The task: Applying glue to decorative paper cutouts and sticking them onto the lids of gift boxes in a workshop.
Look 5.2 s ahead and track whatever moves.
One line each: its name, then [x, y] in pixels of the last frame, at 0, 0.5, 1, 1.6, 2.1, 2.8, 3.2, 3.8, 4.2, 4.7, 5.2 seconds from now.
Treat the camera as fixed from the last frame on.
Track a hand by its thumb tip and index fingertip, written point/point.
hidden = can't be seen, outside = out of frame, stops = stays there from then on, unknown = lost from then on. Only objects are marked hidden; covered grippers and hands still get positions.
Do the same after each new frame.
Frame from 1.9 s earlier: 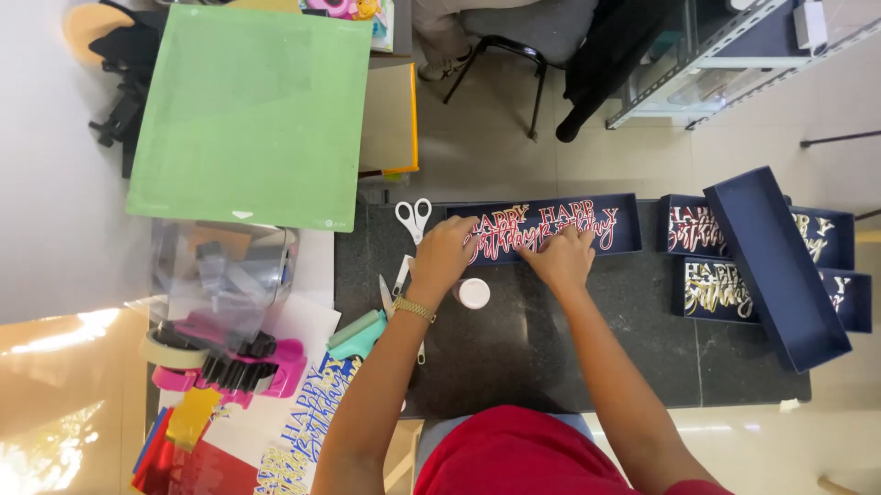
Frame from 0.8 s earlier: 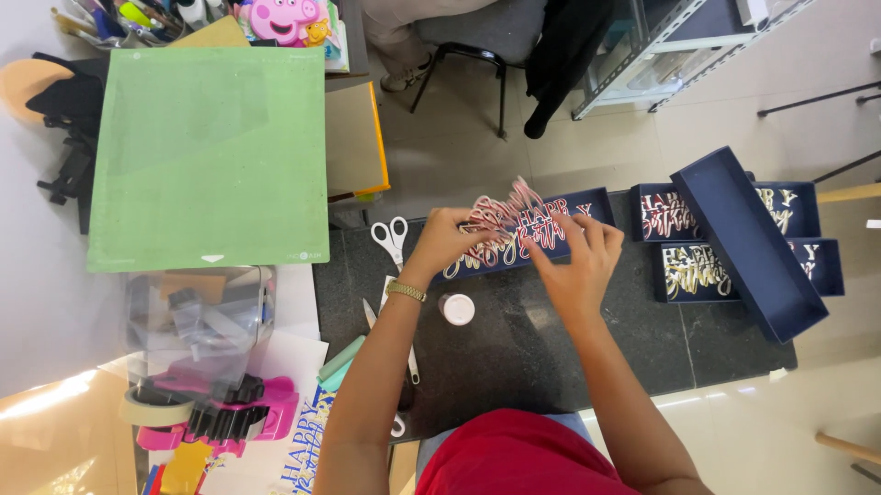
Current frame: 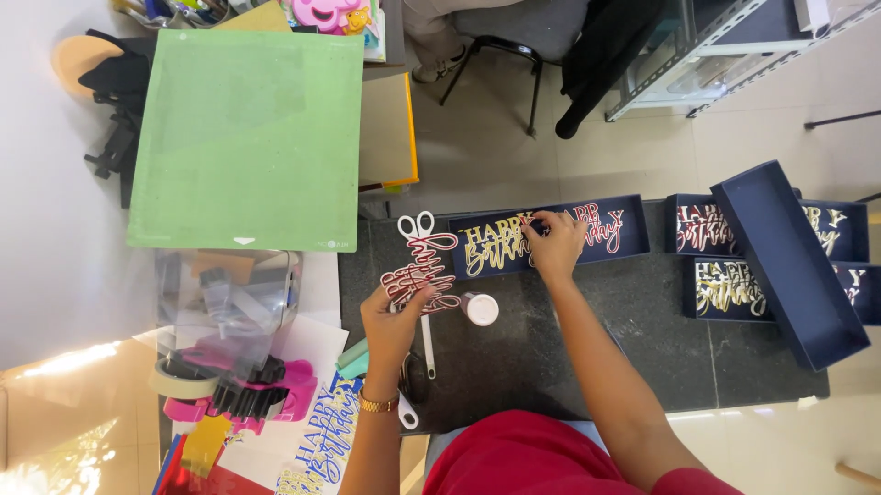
red Happy Birthday cutout: [420, 272] [405, 290] [536, 245] [738, 235] [694, 232] [497, 233] stops
red letter Y cutout: [526, 220] [570, 224] [829, 295] [757, 285] [738, 259] [534, 235] stops
navy box lid: [789, 264] [789, 264] [789, 264] [789, 264] [776, 276] [786, 241] [617, 214] [541, 236] [533, 236] [556, 237] [556, 237]
left hand: [435, 288]/[425, 285] [423, 305]/[412, 305] [629, 273]/[612, 264] [787, 234]/[793, 228] [743, 210]/[765, 194] [726, 159]/[724, 155] [529, 187]/[518, 181] [457, 220]/[452, 217] [476, 217]/[460, 196] [695, 288]/[720, 251] [739, 351]/[739, 321]
right hand: [524, 230]/[536, 217] [567, 228]/[575, 225] [817, 294]/[833, 293] [813, 283]/[818, 281] [827, 255]/[832, 251] outside [741, 223]/[758, 189] [661, 246]/[666, 213] [735, 282]/[753, 260] [766, 294]/[793, 292] [769, 287]/[780, 277]

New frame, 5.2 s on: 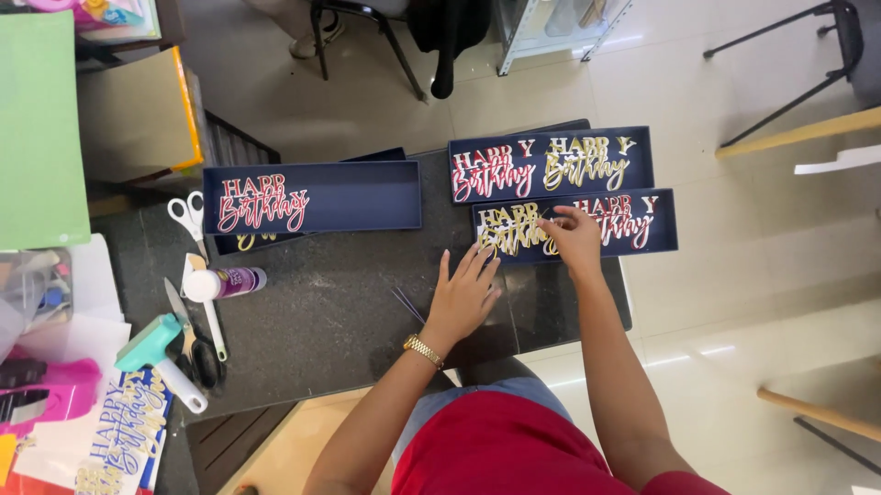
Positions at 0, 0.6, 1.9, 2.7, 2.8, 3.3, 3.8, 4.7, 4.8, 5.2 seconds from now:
thick white Happy Birthday cutout: hidden [539, 232] [338, 309] [335, 304] [343, 301] [289, 315] [317, 339] [317, 331] stops
thin gold Happy Birthday cutout with white back: [516, 230] [535, 231] [309, 323] [293, 332] [290, 317] [352, 300] [329, 283] [307, 314] [302, 304] [242, 333]
left hand: [498, 291]/[497, 261] [457, 331]/[455, 304] [279, 346]/[268, 322] [290, 351]/[283, 322] [293, 341]/[287, 315] [219, 347]/[218, 333] [260, 359]/[258, 345] [298, 326]/[307, 311] [292, 322]/[298, 311] [239, 357]/[244, 350]
right hand: [537, 223]/[553, 211] [555, 226]/[566, 213] [348, 314]/[356, 293] [301, 351]/[318, 298] [310, 336]/[330, 300] [366, 311]/[389, 287] [347, 303]/[365, 280] [346, 313]/[336, 316] [360, 302]/[331, 316] [407, 325]/[413, 320]

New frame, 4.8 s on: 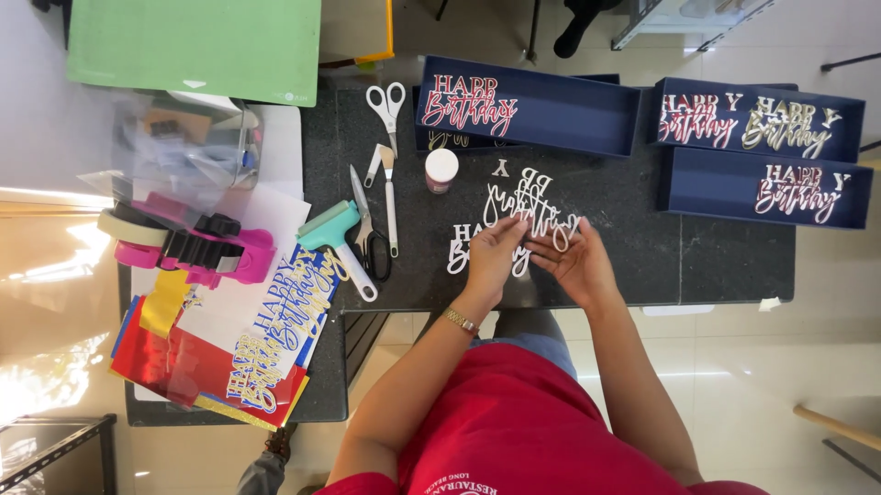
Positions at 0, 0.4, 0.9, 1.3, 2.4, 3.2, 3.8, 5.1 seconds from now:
thin gold Happy Birthday cutout with white back: [530, 209] [466, 226] [458, 252] [467, 254] [408, 199] [423, 226] [619, 247] [597, 228]
purple tweezers: hidden [583, 242] [616, 226] [656, 196] stops
pink and purple glue bottle: [440, 170] [440, 170] [440, 170] [440, 170] [444, 179] [633, 184] [705, 217] [630, 218]
left hand: [524, 223]/[523, 215] [462, 249]/[463, 244] [455, 270]/[455, 268] [466, 271]/[462, 269] [418, 207]/[424, 207] [439, 240]/[441, 238] [617, 273]/[604, 246] [595, 259]/[599, 233]
right hand: [586, 218]/[544, 228] [588, 258]/[598, 253] [624, 248]/[629, 247] [531, 266]/[528, 253] [421, 197]/[431, 170] [641, 191]/[625, 169] [701, 225]/[688, 209] [637, 224]/[662, 207]

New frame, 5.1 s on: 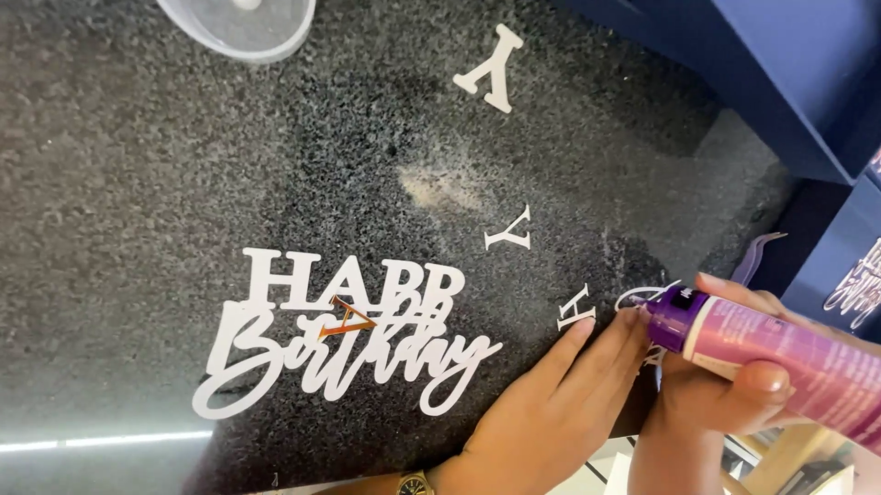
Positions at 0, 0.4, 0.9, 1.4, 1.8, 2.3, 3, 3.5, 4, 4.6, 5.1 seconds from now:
pink and purple glue bottle: [771, 351] [754, 348] [755, 343] [766, 340] [763, 336] [767, 336] [776, 339] [774, 351] [762, 355] [766, 359] [777, 360]
right hand: [781, 372]/[821, 326] [773, 369]/[748, 310] [793, 365]/[796, 317] [811, 371]/[855, 327] [806, 363]/[852, 329] [810, 362]/[868, 337] [834, 367]/[853, 334] [820, 379]/outside [799, 389]/[829, 343] [802, 394]/[845, 356] [837, 402]/[833, 330]

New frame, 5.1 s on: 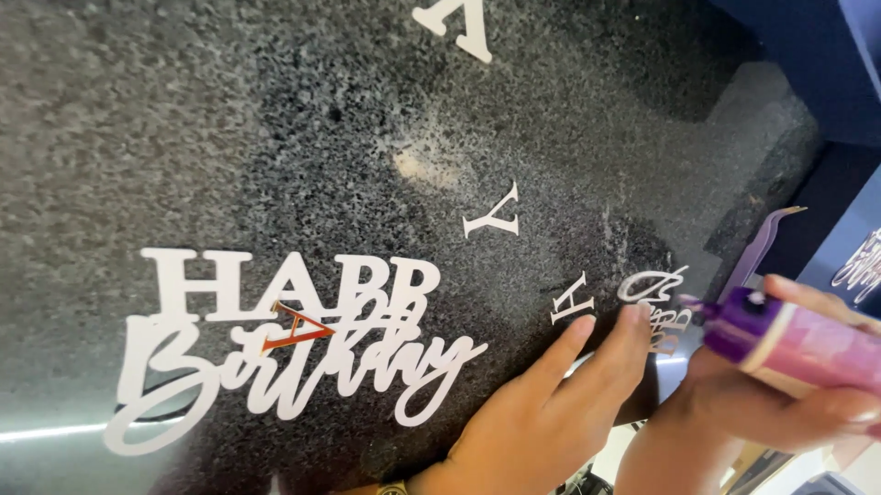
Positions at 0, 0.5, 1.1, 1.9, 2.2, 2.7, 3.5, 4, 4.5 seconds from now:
pink and purple glue bottle: [801, 356] [764, 355] [767, 357] [797, 383] [785, 387] [780, 392] [775, 393] [778, 398] [821, 393]
left hand: [608, 393]/[645, 332] [614, 395]/[644, 334] [615, 393]/[648, 330] [631, 398]/[643, 343] [630, 402]/[647, 344] [627, 403]/[645, 342] [625, 403]/[647, 343] [627, 406]/[645, 346] [632, 399]/[642, 339]
right hand: [869, 404]/[862, 320] [802, 409]/[722, 293] [811, 404]/[744, 302] [838, 426]/[798, 342] [799, 417]/[828, 342] [784, 426]/[759, 333] [785, 428]/[752, 344] [553, 344]/[617, 336] outside/[874, 377]

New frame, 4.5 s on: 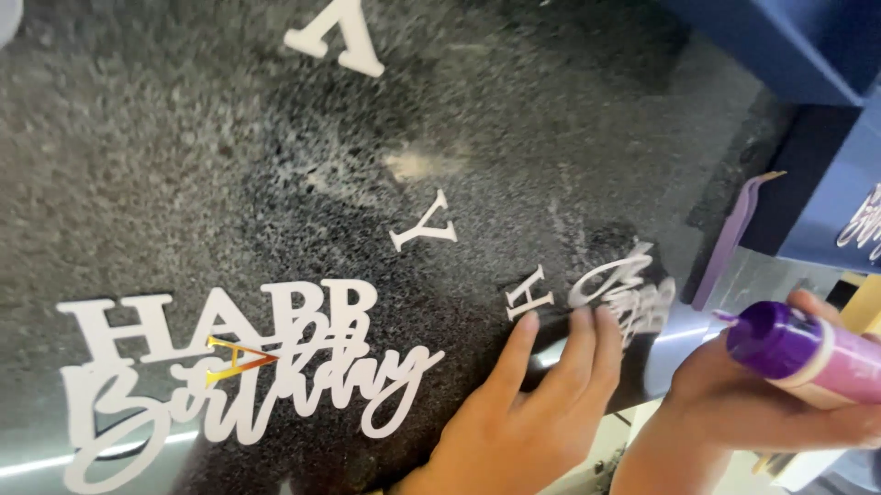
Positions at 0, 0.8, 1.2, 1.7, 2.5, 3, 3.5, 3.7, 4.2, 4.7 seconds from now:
thin gold Happy Birthday cutout with white back: [628, 296] [616, 328] [604, 327] stops
pink and purple glue bottle: [808, 357] [801, 367] [744, 389] [740, 373] [744, 360] [745, 353] [744, 366] [750, 357] [756, 336] [756, 325]
left hand: [595, 384]/[606, 321] [612, 394]/[605, 388] [590, 395]/[622, 342] [574, 384]/[609, 342] [562, 381]/[605, 338] [553, 382]/[606, 337] [556, 381]/[606, 338] [560, 379]/[607, 336] [559, 379]/[604, 338] [554, 385]/[601, 341]
right hand: [876, 422]/[864, 336] [857, 419]/[784, 355] [761, 415]/[763, 360] [762, 431]/[774, 366] [770, 382]/[773, 354] [788, 392]/[785, 333] [779, 403]/[771, 342] [789, 400]/[762, 341] [797, 377]/[769, 326] [796, 361]/[754, 313]

